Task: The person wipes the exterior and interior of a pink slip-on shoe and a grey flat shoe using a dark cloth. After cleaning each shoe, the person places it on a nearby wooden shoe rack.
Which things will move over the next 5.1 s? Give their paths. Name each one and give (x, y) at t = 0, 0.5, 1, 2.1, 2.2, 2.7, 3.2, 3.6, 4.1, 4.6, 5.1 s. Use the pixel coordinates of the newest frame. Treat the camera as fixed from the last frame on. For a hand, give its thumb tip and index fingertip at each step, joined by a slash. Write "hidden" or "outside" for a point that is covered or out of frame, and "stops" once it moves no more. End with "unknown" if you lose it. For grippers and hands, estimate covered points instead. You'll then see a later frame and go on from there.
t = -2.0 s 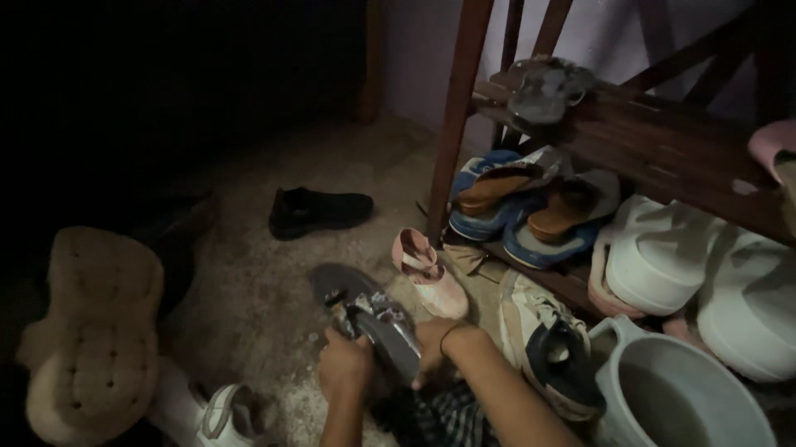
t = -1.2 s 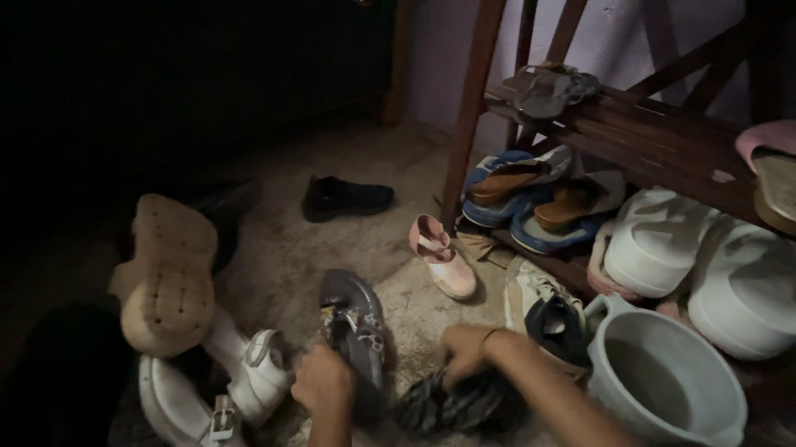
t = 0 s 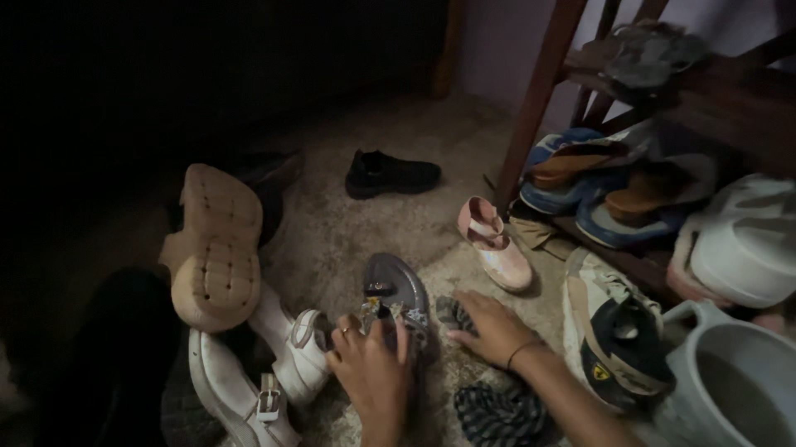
grey flat sandal with floral straps: (398, 320) (397, 333) (419, 341) (419, 340) (422, 342) (420, 340) (423, 340) (421, 341) stops
dark checked cloth: (495, 391) (492, 407) (526, 393) (515, 416) (519, 417) (515, 422) (514, 420) (513, 425) (509, 428) (530, 402) (521, 411)
left hand: (399, 327)/(380, 323) (401, 368)/(398, 332) (429, 366)/(427, 326) (427, 369)/(425, 326) (428, 368)/(426, 327) (425, 366)/(417, 328) (425, 367)/(416, 326) (424, 368)/(416, 327) (419, 370)/(415, 328) (410, 363)/(416, 330) (410, 362)/(415, 330)
right hand: (455, 335)/(455, 295) (458, 355)/(463, 341) (467, 394)/(466, 374) (449, 373)/(457, 358) (447, 366)/(459, 356) (458, 378)/(457, 367) (457, 381)/(461, 369) (470, 409)/(474, 391) (469, 412)/(469, 394) (439, 385)/(439, 370) (436, 383)/(435, 369)

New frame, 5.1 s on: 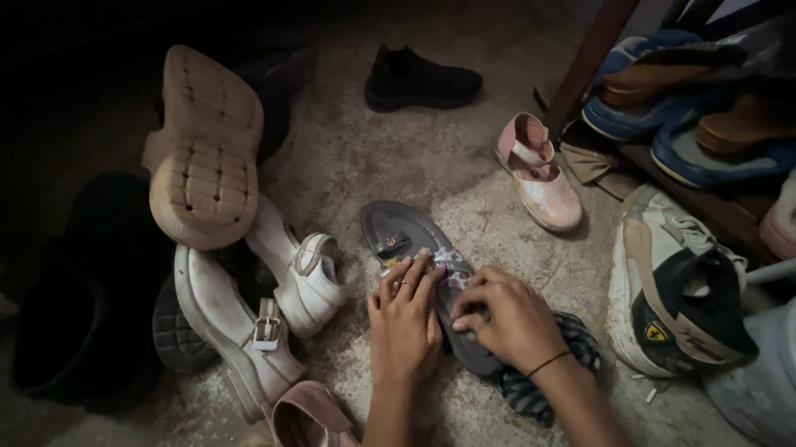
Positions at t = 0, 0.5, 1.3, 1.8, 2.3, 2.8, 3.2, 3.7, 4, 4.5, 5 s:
dark checked cloth: (553, 366) (539, 383) (534, 385) (542, 379) (559, 356) (560, 351) (559, 349) (557, 350) (552, 362) (563, 353) (564, 349)
left hand: (430, 303)/(438, 268) (430, 304)/(440, 270) (428, 305)/(438, 270) (432, 302)/(440, 269) (425, 298)/(426, 255) (395, 297)/(397, 250) (398, 293)/(398, 249) (399, 295)/(399, 249) (400, 282)/(401, 252) (426, 294)/(399, 246) (423, 294)/(380, 238)
right hand: (458, 328)/(458, 312) (493, 377)/(496, 357) (496, 382)/(502, 355) (474, 326)/(481, 305) (458, 314)/(463, 300) (455, 308)/(449, 296) (438, 311)/(440, 298) (451, 306)/(445, 294) (468, 325)/(457, 308) (467, 327)/(454, 291) (454, 327)/(457, 280)

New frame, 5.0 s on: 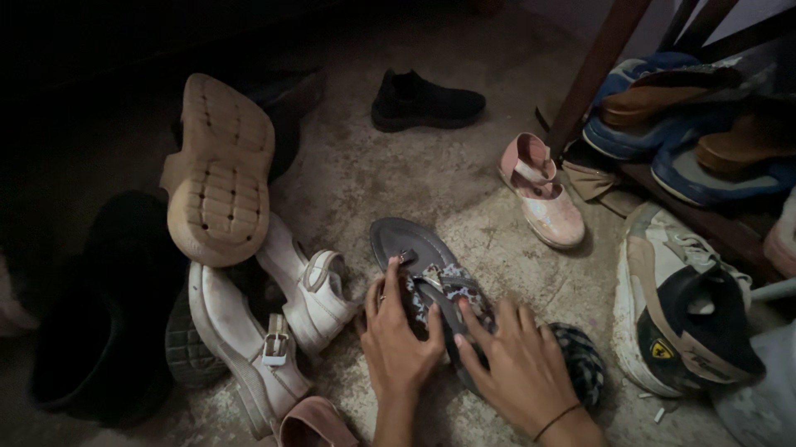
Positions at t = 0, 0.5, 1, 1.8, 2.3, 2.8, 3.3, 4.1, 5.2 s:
grey flat sandal with floral straps: (440, 304) (436, 305) (435, 307) (443, 311) (450, 331) (437, 322) (434, 318) (435, 320) (444, 322)
dark checked cloth: (572, 366) (560, 360) (538, 391) (544, 407) (562, 392) (565, 361) (565, 352) stops
left hand: (431, 310)/(389, 255) (426, 312)/(392, 258) (423, 314)/(388, 258) (446, 317)/(401, 266) (442, 344)/(408, 267) (433, 333)/(401, 279) (430, 332)/(406, 278) stops
right hand: (462, 343)/(464, 297) (447, 334)/(431, 291) (458, 352)/(443, 316) (516, 377)/(489, 353) (569, 316)/(566, 295) (470, 361)/(454, 315) (463, 326)/(447, 302) (466, 326)/(449, 288) (486, 368)/(459, 316)

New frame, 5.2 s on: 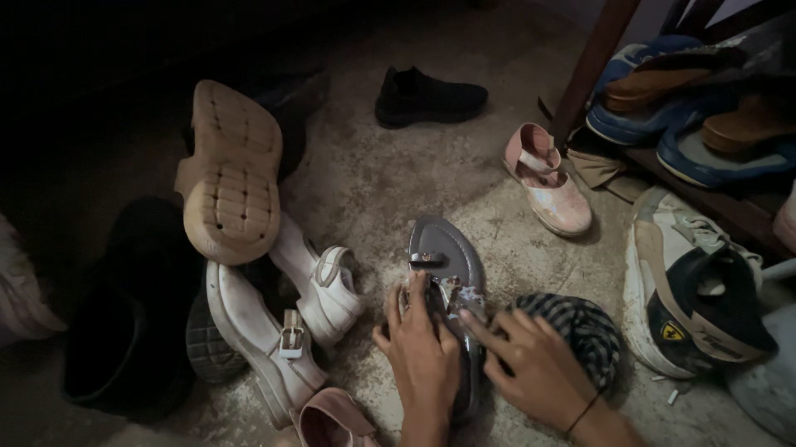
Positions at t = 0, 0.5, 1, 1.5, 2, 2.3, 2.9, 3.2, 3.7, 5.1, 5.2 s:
grey flat sandal with floral straps: (450, 313) (448, 315) (446, 312) (449, 309) (470, 313) (468, 308) (467, 310) (468, 312) (462, 310) (472, 301) (473, 301)
dark checked cloth: (575, 341) (562, 352) (565, 343) (562, 343) (564, 358) (600, 364) (583, 358) (579, 362) (544, 327) (541, 320) (542, 320)
left hand: (435, 323)/(415, 269) (432, 319)/(415, 274) (438, 319)/(416, 271) (441, 325)/(420, 265) (440, 323)/(462, 255) (451, 304)/(440, 255) (414, 315)/(391, 298) (417, 312)/(394, 291) (423, 314)/(413, 299) (414, 314)/(391, 301) (417, 315)/(389, 298)
right hand: (493, 357)/(465, 307) (482, 357)/(486, 304) (453, 311)/(441, 281) (466, 323)/(447, 306) (600, 287)/(576, 289) (623, 289)/(613, 290) (521, 399)/(522, 354) (548, 307)/(536, 286) (452, 299)/(452, 293) (430, 313)/(417, 299) (429, 306)/(418, 295)

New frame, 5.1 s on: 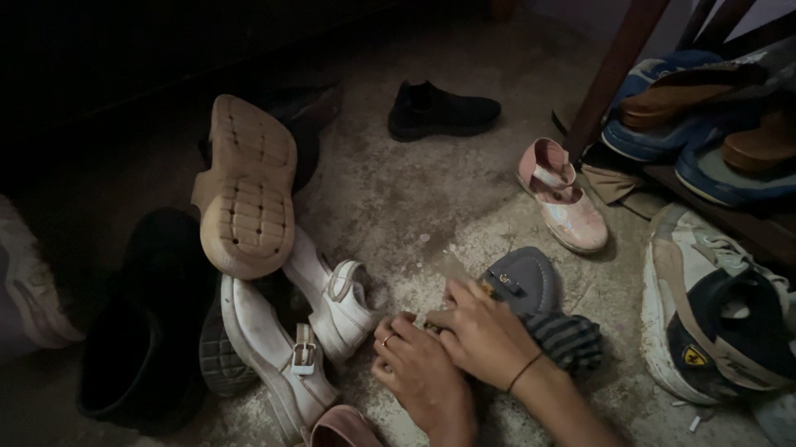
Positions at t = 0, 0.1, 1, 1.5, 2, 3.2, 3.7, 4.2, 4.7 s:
grey flat sandal with floral straps: (488, 320) (489, 320) (486, 334) (489, 331) (490, 327) (493, 335) (489, 334) (483, 335) (494, 343)
dark checked cloth: (560, 343) (561, 343) (530, 363) (555, 372) (560, 368) (568, 387) (577, 401) (573, 402) (574, 413)
left hand: (428, 332)/(405, 319) (432, 333)/(403, 316) (425, 333)/(403, 318) (425, 331)/(403, 318) (424, 331)/(404, 321) (436, 309)/(406, 303) (520, 309)/(481, 312) (503, 307)/(457, 284) (495, 370)/(465, 327)
right hand: (445, 332)/(431, 316) (444, 325)/(432, 312) (465, 303)/(457, 291) (471, 297)/(487, 291) (469, 336)/(468, 320) (556, 320)/(565, 315) (550, 371)/(535, 332) (548, 365)/(544, 350) (536, 359)/(533, 332)

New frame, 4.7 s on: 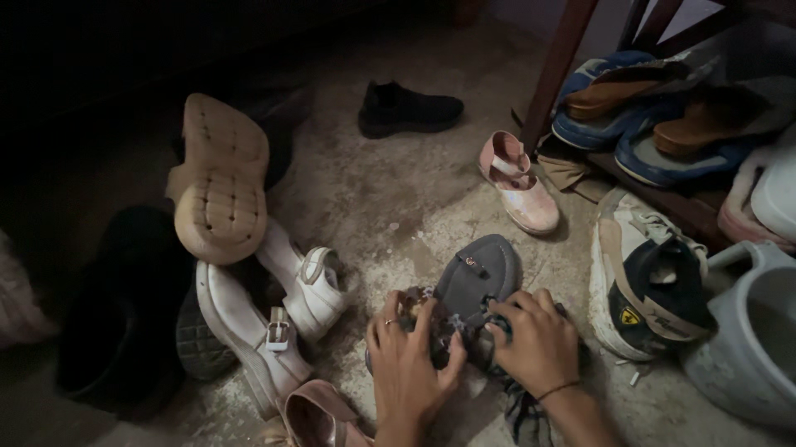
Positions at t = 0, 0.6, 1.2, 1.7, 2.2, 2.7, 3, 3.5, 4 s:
dark checked cloth: (529, 372) (540, 368) (535, 350) (542, 347) (545, 344) (547, 347) (549, 352) (552, 349) (564, 347)
right hand: (495, 327)/(493, 304) (504, 347)/(469, 318) (479, 315)/(449, 294) (469, 319)/(449, 307) (470, 310)/(450, 283) (465, 313)/(458, 284) (470, 328)/(455, 290) (483, 326)/(465, 288) (493, 342)/(494, 291)

